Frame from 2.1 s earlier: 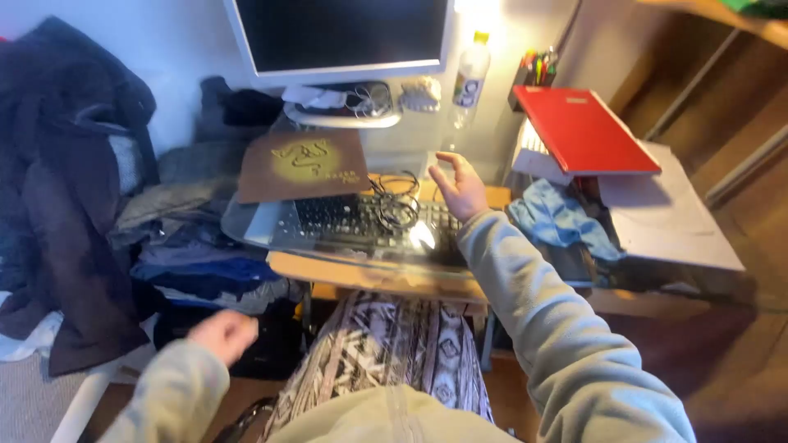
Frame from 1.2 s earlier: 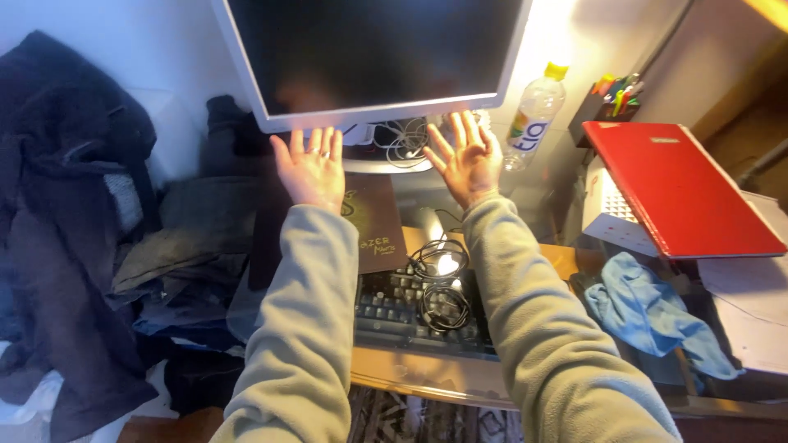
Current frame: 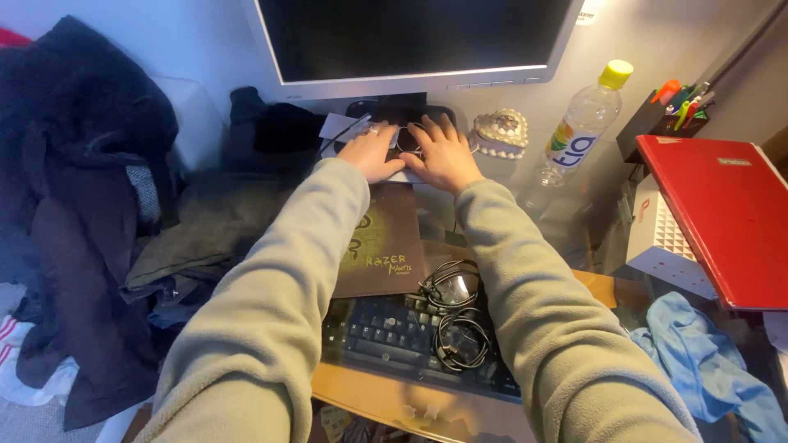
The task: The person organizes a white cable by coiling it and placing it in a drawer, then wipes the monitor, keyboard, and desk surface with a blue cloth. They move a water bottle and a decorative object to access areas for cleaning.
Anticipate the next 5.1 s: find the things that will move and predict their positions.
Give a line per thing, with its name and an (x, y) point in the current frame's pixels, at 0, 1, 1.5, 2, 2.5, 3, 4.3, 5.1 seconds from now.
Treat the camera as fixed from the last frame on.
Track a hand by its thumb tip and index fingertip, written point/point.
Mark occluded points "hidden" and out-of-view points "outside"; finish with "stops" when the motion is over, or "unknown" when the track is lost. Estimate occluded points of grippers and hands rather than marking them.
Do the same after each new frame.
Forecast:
white earphone cable: (411, 141) (464, 216) (580, 304) outside outside outside outside outside
folded white paper: (347, 130) (398, 188) (350, 253) (363, 263) (363, 263) (363, 263) hidden hidden
left hand: (406, 162)/(398, 128) (376, 202)/(392, 190) (382, 309)/(393, 249) outside outside outside outside outside
right hand: (401, 156)/(411, 126) (469, 211)/(470, 208) (596, 264)/(603, 262) outside outside outside outside outside

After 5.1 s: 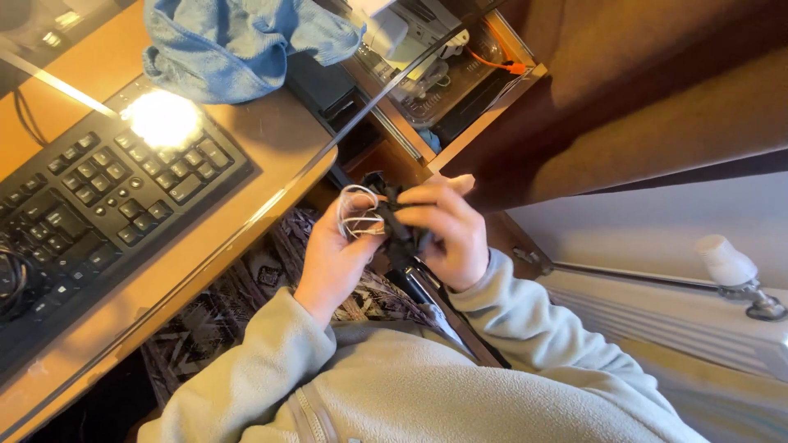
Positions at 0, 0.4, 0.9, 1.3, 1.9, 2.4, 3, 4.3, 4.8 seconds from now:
white earphone cable: (358, 213) (351, 215) (330, 244) (318, 245) (309, 242) (317, 243) (321, 242) (305, 248) (318, 248)
black bundled strap: (400, 228) (428, 216) (434, 139) (431, 136) (429, 126) (432, 133) (418, 121) (420, 116) (426, 116)
small flat card packet: (507, 92) (507, 92) (507, 92) (507, 92) (507, 92) (507, 92) (507, 92) (507, 92) (492, 76)
left hand: (387, 224)/(383, 204) (365, 218)/(382, 209) (337, 251)/(353, 245) (325, 257)/(343, 252) (314, 257)/(332, 255) (321, 256)/(338, 254) (324, 255)/(340, 251) (312, 254)/(331, 252) (322, 254)/(342, 253)
right hand: (399, 223)/(392, 218) (439, 214)/(429, 204) (462, 153)/(446, 140) (443, 139)/(442, 121) (437, 139)/(447, 112) (456, 167)/(436, 143) (455, 163)/(437, 129) (425, 152)/(416, 124) (501, 65)/(490, 67)

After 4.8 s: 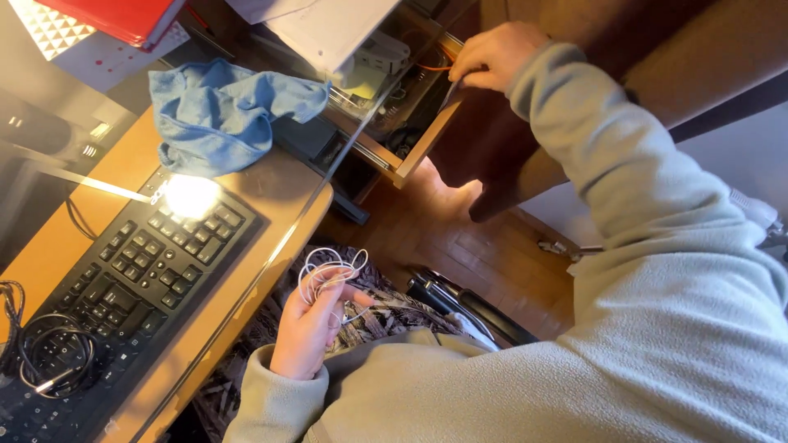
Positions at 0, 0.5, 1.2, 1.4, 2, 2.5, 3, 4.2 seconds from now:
white earphone cable: (330, 274) (347, 275) (357, 282) (359, 280) (355, 273) (350, 273) (348, 264) (283, 372)
small flat card packet: (453, 89) (442, 91) (448, 95) (449, 94) (443, 97) stops
left hand: (335, 279)/(352, 275) (354, 284)/(366, 278) (364, 287)/(377, 282) (364, 287)/(378, 283) (359, 281)/(376, 275) (353, 277)/(369, 274) (355, 273)/(369, 263) (231, 410)/(240, 395)
right hand: (464, 76)/(454, 79) (448, 95)/(474, 79) (423, 108)/(457, 71) (424, 108)/(457, 66) (424, 111)/(436, 90) (463, 67)/(464, 51) (461, 73)/(470, 45) (335, 298)/(348, 307)

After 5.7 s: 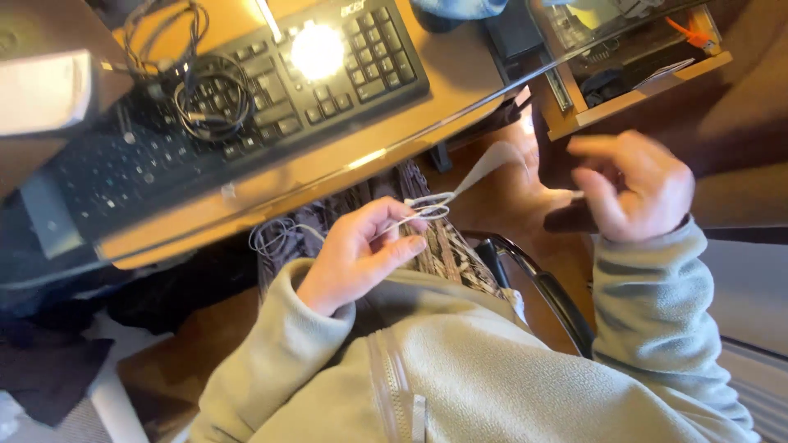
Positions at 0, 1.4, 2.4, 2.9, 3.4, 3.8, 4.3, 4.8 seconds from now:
white earphone cable: (412, 212) (460, 181) (449, 176) (416, 218) (472, 210) (453, 220) (422, 229) (448, 205)
left hand: (421, 243)/(421, 233) (379, 175)/(380, 185) (307, 147)/(314, 155) (215, 178)/(220, 172) (473, 251)/(468, 246) (417, 249)/(404, 252) (381, 185)/(361, 217) (458, 250)/(447, 248)
right hand: (582, 170)/(572, 147) (551, 176)/(576, 183) (584, 215)/(564, 235) (653, 235)/(634, 261) (533, 155)/(503, 169) (451, 210)/(447, 205) (457, 253)/(435, 257) (442, 214)/(443, 200)

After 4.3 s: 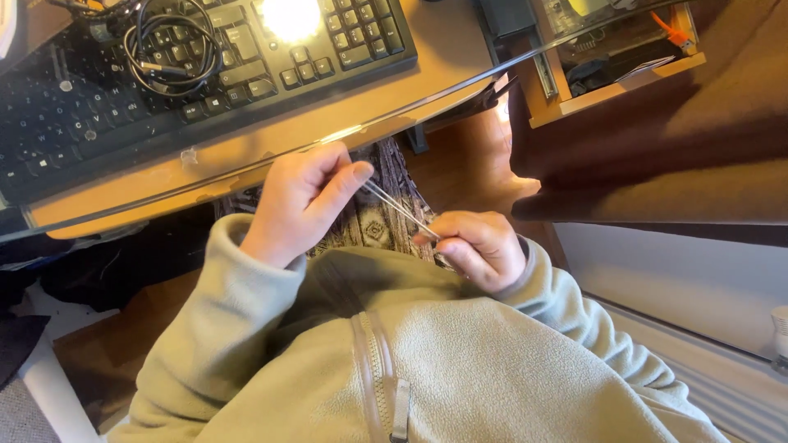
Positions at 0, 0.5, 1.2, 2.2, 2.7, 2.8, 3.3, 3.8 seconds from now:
white earphone cable: (406, 213) (433, 189) (450, 176) (454, 219) (438, 230) (452, 218) (477, 190) (470, 186)
left hand: (367, 164)/(342, 197) (441, 235)/(429, 233) (435, 256)/(429, 245) (431, 207)/(417, 211) (423, 197)/(406, 204) (425, 188)/(409, 202) (447, 252)/(434, 246) (464, 218)/(465, 209)
right hand: (442, 239)/(418, 242) (426, 198)/(428, 183) (441, 173)/(444, 169) (476, 206)/(465, 222) (452, 222)/(428, 243) (447, 229)/(437, 233) (478, 184)/(474, 196) (469, 187)/(471, 214)

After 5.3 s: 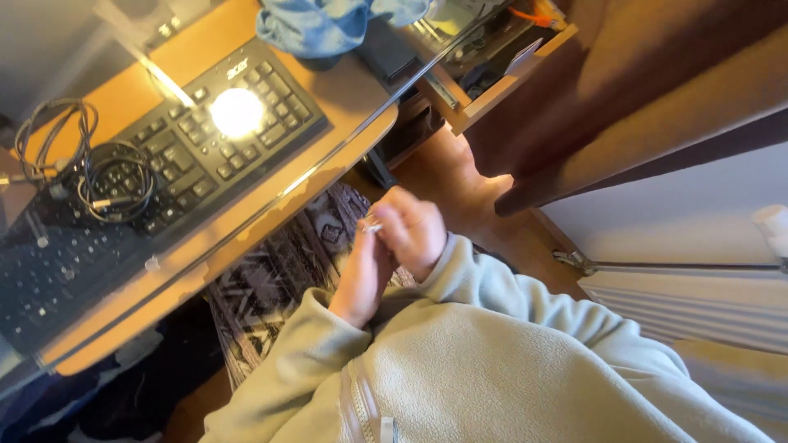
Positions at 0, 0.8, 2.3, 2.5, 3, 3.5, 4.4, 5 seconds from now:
white earphone cable: (373, 226) (405, 247) (483, 53) (474, 37) stops
coiled black cable: (116, 182) (116, 182) (116, 182) (116, 182) (116, 182) (116, 182) (116, 182) (79, 142)
left hand: (366, 222)/(404, 205) (408, 206)/(426, 209) (474, 39)/(465, 47) (465, 41)/(454, 35) (472, 86)/(484, 49) (450, 165)/(465, 135) (215, 322)/(212, 298) (114, 351)/(84, 323)
right hand: (376, 205)/(373, 215) (404, 250)/(407, 241) (484, 47)/(493, 40) (482, 32)/(494, 28) (515, 43)/(514, 42) (499, 43)/(493, 42) (150, 158)/(167, 145) (37, 115)/(52, 102)

